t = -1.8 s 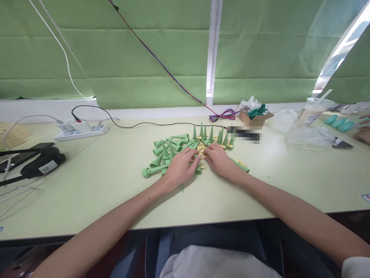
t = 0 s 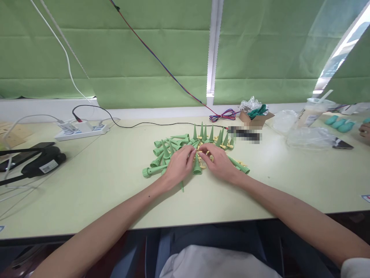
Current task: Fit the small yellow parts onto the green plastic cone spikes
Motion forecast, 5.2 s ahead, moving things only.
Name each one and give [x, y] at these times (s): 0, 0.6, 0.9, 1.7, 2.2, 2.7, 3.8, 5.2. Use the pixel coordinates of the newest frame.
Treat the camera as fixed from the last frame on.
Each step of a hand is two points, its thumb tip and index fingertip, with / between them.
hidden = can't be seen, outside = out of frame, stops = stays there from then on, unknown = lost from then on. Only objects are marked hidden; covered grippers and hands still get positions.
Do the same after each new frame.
green plastic cone spike: [197, 164] [197, 164] [197, 164] [199, 169] [200, 167] [198, 164] [192, 155] [196, 158]
left hand: [195, 151]/[194, 158] [195, 150]/[195, 156] [197, 155]/[198, 158] [202, 163]/[200, 170] [201, 161]/[203, 162] [197, 157]/[200, 157] [192, 150]/[195, 148] [196, 153]/[200, 152]

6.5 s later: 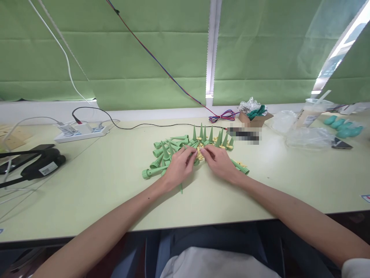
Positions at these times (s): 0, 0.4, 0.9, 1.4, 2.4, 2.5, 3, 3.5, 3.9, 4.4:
right hand: [201, 149]/[206, 159] [201, 153]/[199, 155] [201, 152]/[204, 159] [201, 151]/[209, 160] [200, 153]/[205, 161] [201, 153]/[207, 161] [201, 151]/[209, 162] [199, 154]/[198, 158] [200, 154]/[205, 161] [200, 152]/[208, 162]

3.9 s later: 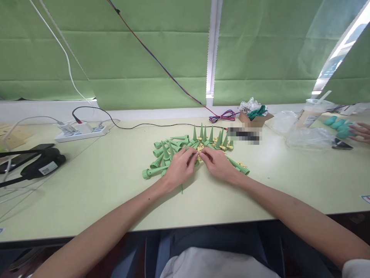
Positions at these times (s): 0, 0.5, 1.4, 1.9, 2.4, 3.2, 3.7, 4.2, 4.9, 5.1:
green plastic cone spike: [196, 161] [196, 161] [192, 148] [192, 153] [193, 155] [193, 155] stops
left hand: [196, 155]/[198, 157] [197, 155]/[199, 158] [198, 154]/[187, 133] [200, 155]/[193, 163] [198, 156]/[199, 155] [198, 157]/[199, 156] [198, 156]/[200, 155] [199, 156]/[201, 155] [197, 157]/[199, 157] [197, 157]/[199, 157]
right hand: [200, 154]/[205, 161] [200, 152]/[208, 162] [203, 151]/[202, 155] [202, 152]/[200, 154] [201, 152]/[200, 154] [202, 151]/[201, 155] stops

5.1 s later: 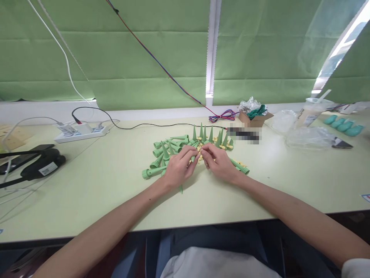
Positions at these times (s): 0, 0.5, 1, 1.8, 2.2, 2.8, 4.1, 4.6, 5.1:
right hand: [202, 151]/[202, 156] [202, 152]/[202, 156] [202, 151]/[202, 156] [202, 151]/[203, 156] [202, 150]/[207, 159] [202, 151]/[203, 159] [202, 150]/[208, 159] stops

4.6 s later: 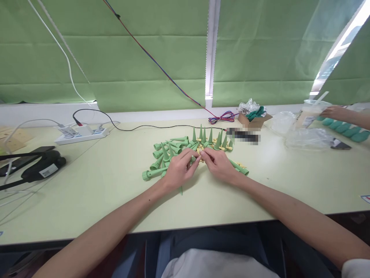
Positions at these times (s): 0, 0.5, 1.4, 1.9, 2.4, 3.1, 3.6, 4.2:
green plastic cone spike: [193, 158] [195, 160] [194, 158] [196, 157] [197, 156] [199, 154] [201, 159] [203, 147]
left hand: [199, 160]/[200, 161] [197, 160]/[200, 159] [199, 158]/[200, 156] [200, 161]/[194, 166] [195, 162]/[194, 167] [199, 165]/[203, 158] [200, 163]/[202, 152] [208, 177]/[204, 183]
right hand: [201, 153]/[210, 162] [201, 151]/[209, 162] [204, 147]/[213, 160] [200, 155]/[203, 159] [197, 162]/[201, 163] [200, 159]/[204, 163] [202, 155]/[207, 159] [204, 140]/[207, 143]

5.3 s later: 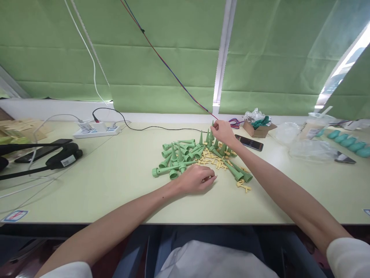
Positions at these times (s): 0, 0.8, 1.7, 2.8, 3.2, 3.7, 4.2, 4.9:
green plastic cone spike: [212, 134] [211, 136] [212, 135] [204, 125] [201, 126] stops
left hand: [214, 177]/[208, 185] [214, 178]/[207, 185] [212, 172]/[213, 175] [213, 171]/[216, 166] [214, 174]/[217, 169] [214, 174]/[217, 170] [213, 171]/[216, 164] [205, 163]/[212, 156]
right hand: [213, 128]/[213, 131] [214, 128]/[214, 131] [214, 124]/[214, 128] [206, 113]/[208, 119] [201, 115]/[202, 121] [201, 118]/[203, 123] [202, 122]/[203, 123] [215, 151]/[211, 151]

